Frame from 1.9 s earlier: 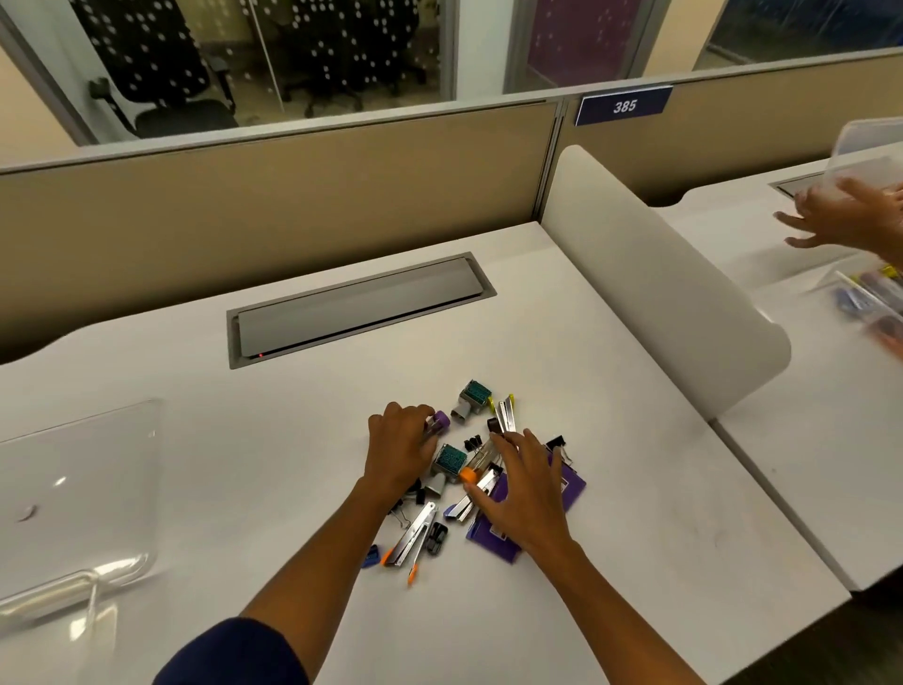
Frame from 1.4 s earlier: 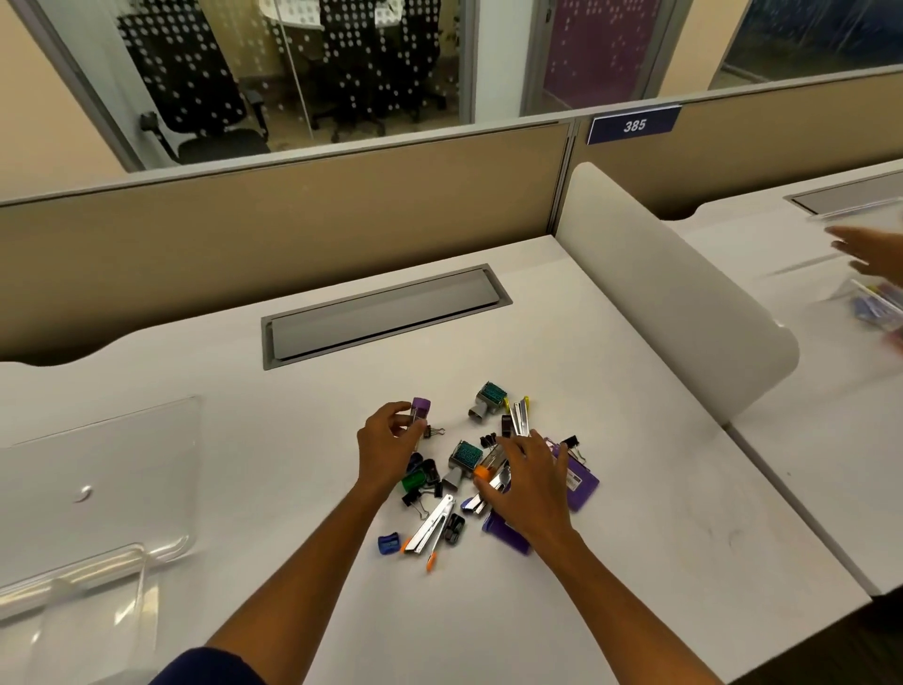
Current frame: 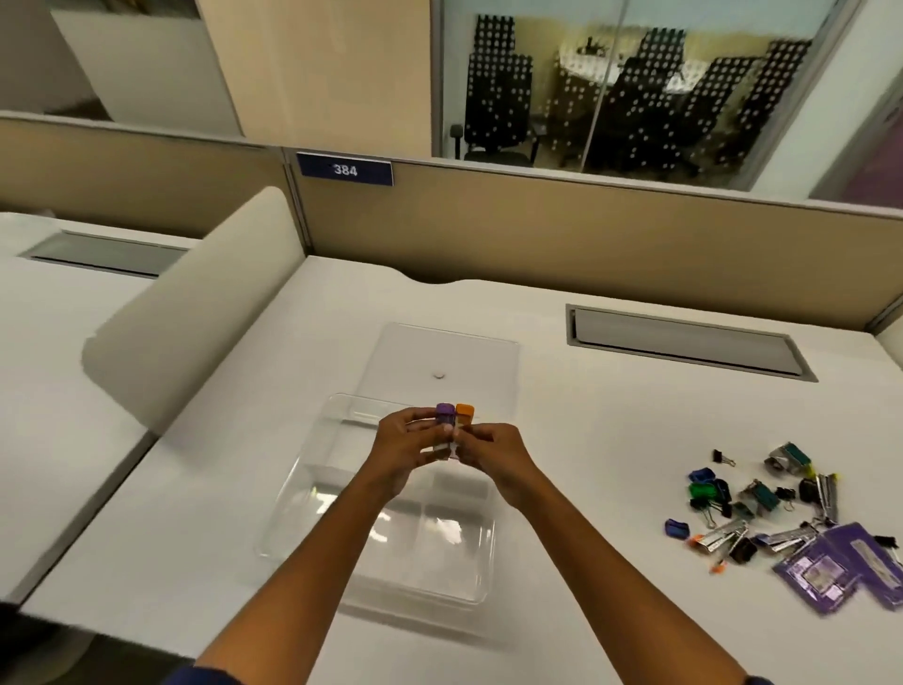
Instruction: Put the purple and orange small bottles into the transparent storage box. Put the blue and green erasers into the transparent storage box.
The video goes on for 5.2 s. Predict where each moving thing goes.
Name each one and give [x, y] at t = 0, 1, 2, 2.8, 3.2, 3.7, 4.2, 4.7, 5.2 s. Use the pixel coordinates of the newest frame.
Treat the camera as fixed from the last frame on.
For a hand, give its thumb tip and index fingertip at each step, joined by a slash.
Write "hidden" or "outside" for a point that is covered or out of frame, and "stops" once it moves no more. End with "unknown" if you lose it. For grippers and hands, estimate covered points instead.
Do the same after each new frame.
small bottle with purple cap: [444, 427] [343, 441] stops
small bottle with orange cap: [463, 425] [360, 440] stops
blue eraser: [677, 528] [677, 528] [677, 528] [658, 478] [666, 470] [676, 461] [685, 452] hidden hidden
green eraser: [703, 490] [703, 490] hidden [693, 486] [700, 490] [759, 522] [772, 522] [838, 519] hidden
black erasers: [721, 490] [721, 490] [721, 490] [721, 490] [721, 490] [721, 490] [721, 490] [721, 481] [705, 460]
left hand: [452, 429]/[447, 414] [329, 398]/[340, 422] [665, 495]/[664, 487] [661, 487]/[656, 473] [680, 455]/[682, 464] [709, 495]/[699, 473] [685, 470]/[692, 464] [733, 507]/[722, 483] [688, 469]/[692, 470]
right hand: [457, 432]/[452, 434] [376, 427]/[381, 423] [687, 495]/[683, 486] [685, 483]/[701, 477] [700, 484]/[702, 473] [760, 480]/[751, 465] [772, 526]/[770, 501] [818, 511]/[813, 502] [822, 487]/[808, 477]

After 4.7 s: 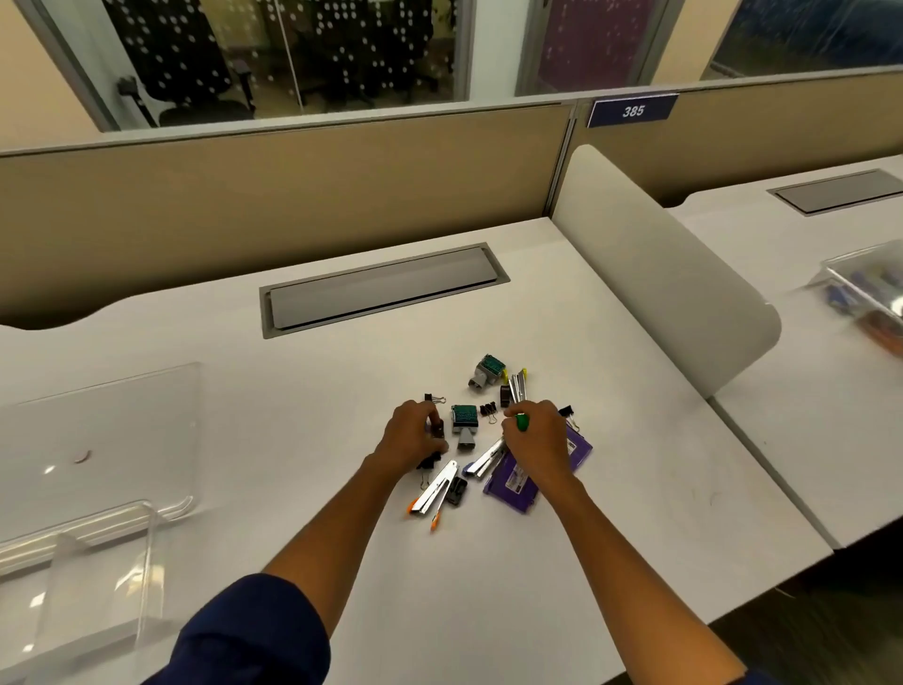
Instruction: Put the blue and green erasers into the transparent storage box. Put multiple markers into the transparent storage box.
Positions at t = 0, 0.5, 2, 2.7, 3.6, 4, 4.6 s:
blue eraser: hidden hidden [380, 512] [259, 539] outside stops
green eraser: [522, 421] hidden [472, 488] [308, 522] [21, 645] stops
black erasers: [436, 427] [415, 414] hidden [289, 525] [24, 604] stops
left hand: [448, 449]/[435, 429] [402, 431]/[405, 431] [376, 481]/[390, 499] [206, 515]/[265, 509] outside [10, 529]/[90, 504] [338, 492]/[347, 482]
right hand: [509, 419]/[507, 411] [513, 391]/[506, 385] [456, 493]/[464, 475] [278, 510]/[260, 515] [5, 552]/outside [154, 489]/[125, 489] [385, 480]/[366, 474]

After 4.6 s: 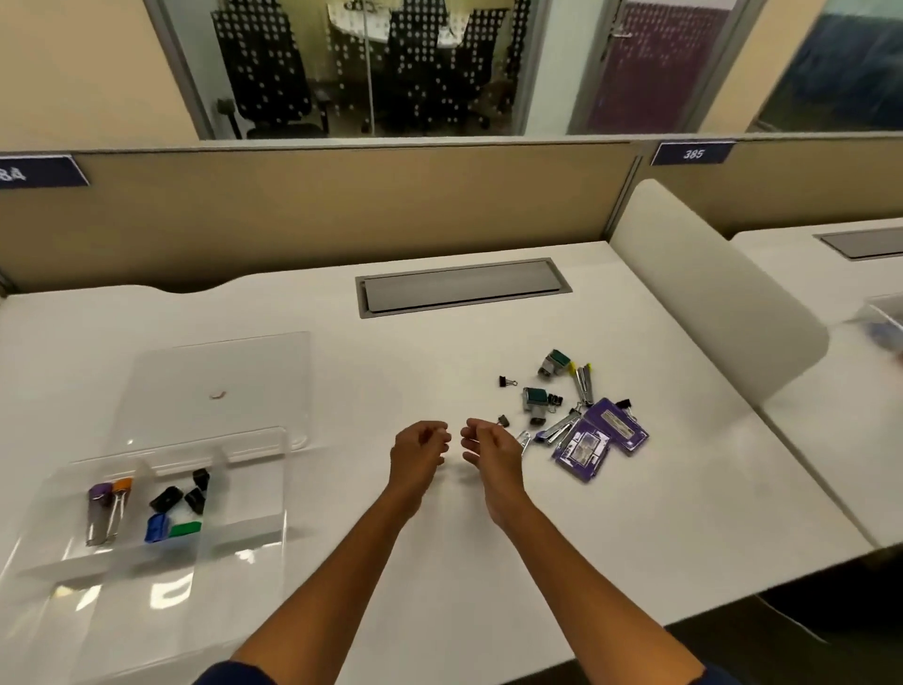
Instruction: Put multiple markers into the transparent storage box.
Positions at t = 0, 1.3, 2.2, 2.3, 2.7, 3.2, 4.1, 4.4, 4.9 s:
orange-tipped metal stapler: [525, 441] [500, 446] [498, 428] [487, 429] [461, 428] [444, 418] [231, 476] [245, 478] [262, 483]
blue-tipped metal stapler: [557, 429] [528, 423] [511, 427] [500, 427] [473, 424] [457, 416] [246, 472] [258, 477] [275, 485]
yellow-tipped metal stapler: [583, 383] [583, 383] [586, 377] [584, 381] [580, 377] [513, 377] [262, 474] [274, 479] [287, 476]
left hand: [443, 435]/[448, 430] [506, 418]/[503, 418] [511, 411]/[509, 412] [502, 411]/[500, 412] [473, 410]/[467, 412] [456, 404]/[450, 402] [242, 454]/[230, 445] [254, 460]/[243, 453] [267, 473]/[261, 472]
right hand: [480, 432]/[465, 424] [532, 438]/[533, 413] [583, 390]/[589, 384] [591, 389]/[600, 380] [586, 397]/[595, 374] [514, 399]/[520, 373] [246, 474]/[253, 437] [255, 481]/[269, 457] [274, 473]/[269, 439]

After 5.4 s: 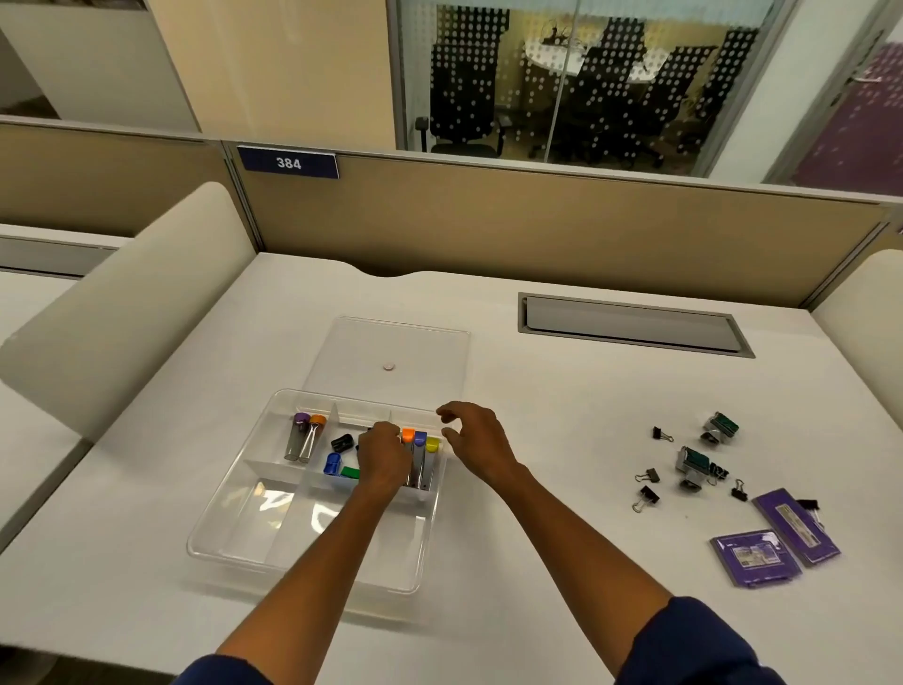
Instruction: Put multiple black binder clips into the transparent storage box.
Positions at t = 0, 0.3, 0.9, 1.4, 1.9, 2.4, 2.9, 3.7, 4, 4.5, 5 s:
black binder clips: [650, 476] [650, 476] [650, 476] [651, 477] [645, 475] [642, 477] [645, 462] [650, 439] [641, 444] [625, 454] [564, 442]
left hand: [399, 441]/[396, 435] [451, 406]/[453, 394] [638, 488]/[635, 467] [648, 496]/[653, 495] [658, 481]/[651, 460] [658, 471]/[650, 467] [641, 446]/[649, 452] [669, 443]/[663, 438] [656, 437]/[648, 441] [649, 444]/[653, 441] [562, 425]/[584, 426]
right hand: [446, 431]/[441, 412] [494, 428]/[492, 407] [656, 476]/[652, 456] [727, 492]/[731, 463] [735, 488]/[723, 476] [775, 460]/[780, 454] [835, 481]/[826, 483] [805, 491]/[818, 506] [817, 486]/[832, 493] [703, 443]/[701, 438] [591, 423]/[578, 412]

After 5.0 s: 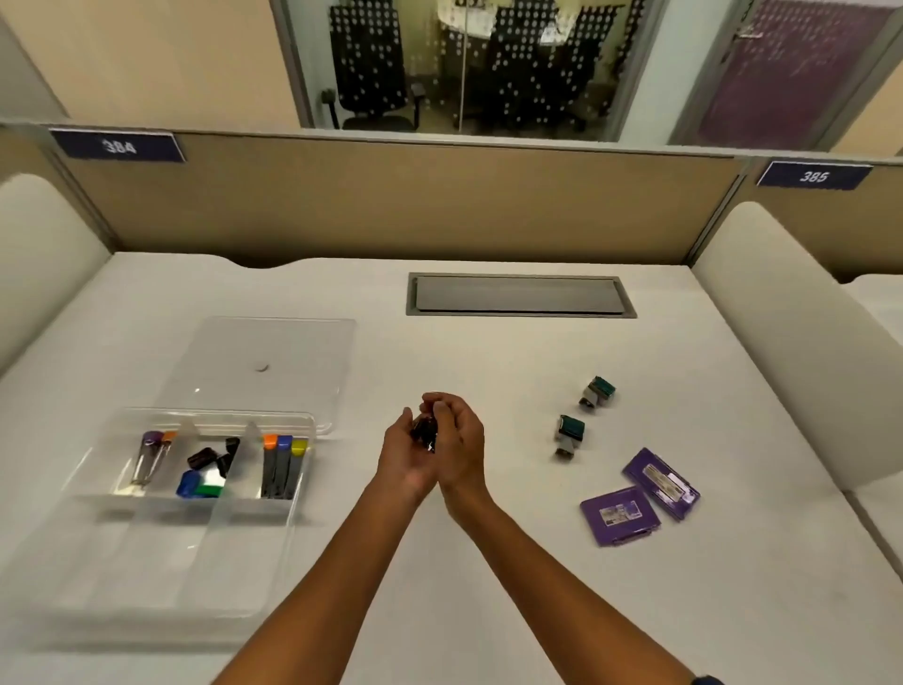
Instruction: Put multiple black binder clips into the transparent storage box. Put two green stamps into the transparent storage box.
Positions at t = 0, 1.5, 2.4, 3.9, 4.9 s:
black binder clips: [425, 429] [94, 546] stops
green and grey stamp: [569, 435] [569, 435] [569, 435] [557, 428] [467, 431]
green and grey stamp: [597, 391] [597, 391] [597, 391] [597, 391] [498, 405]
left hand: [418, 412]/[437, 411] outside/[27, 507] [321, 432]/[337, 421] [564, 440]/[551, 452] [470, 450]/[465, 446]
right hand: [439, 408]/[423, 399] [82, 494]/[58, 498] [373, 424]/[360, 418] [600, 421]/[603, 400] [507, 419]/[514, 415]

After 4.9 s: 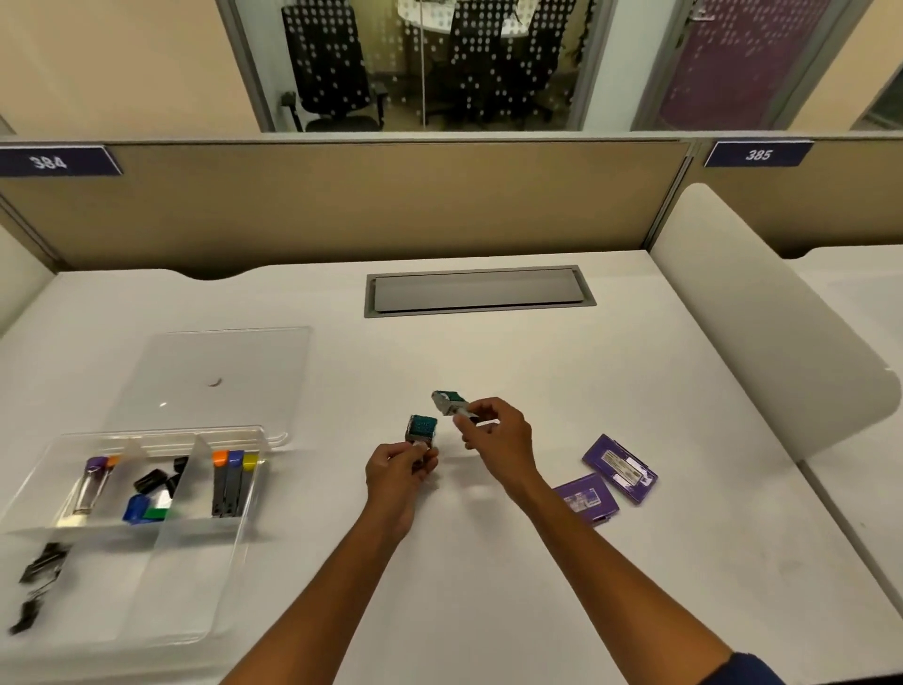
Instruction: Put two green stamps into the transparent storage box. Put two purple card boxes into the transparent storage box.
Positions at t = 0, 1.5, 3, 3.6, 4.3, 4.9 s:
green and grey stamp: [420, 432] [99, 565] [101, 587] stops
green and grey stamp: [451, 404] [124, 563] [132, 574] stops
purple card box: [586, 500] [586, 500] [586, 500] [545, 502] [549, 480] [409, 454]
purple card box: [621, 468] [621, 468] [621, 468] [621, 468] [608, 455] [431, 438]
left hand: [424, 451]/[419, 448] [64, 583]/[66, 581] [342, 480]/[351, 472] [550, 517]/[547, 500] [566, 510]/[553, 472] [399, 463]/[419, 455]
right hand: [458, 418]/[466, 413] [52, 593]/[86, 561] [363, 478]/[359, 468] [563, 481]/[561, 470] [606, 474]/[641, 445] [433, 456]/[436, 425]

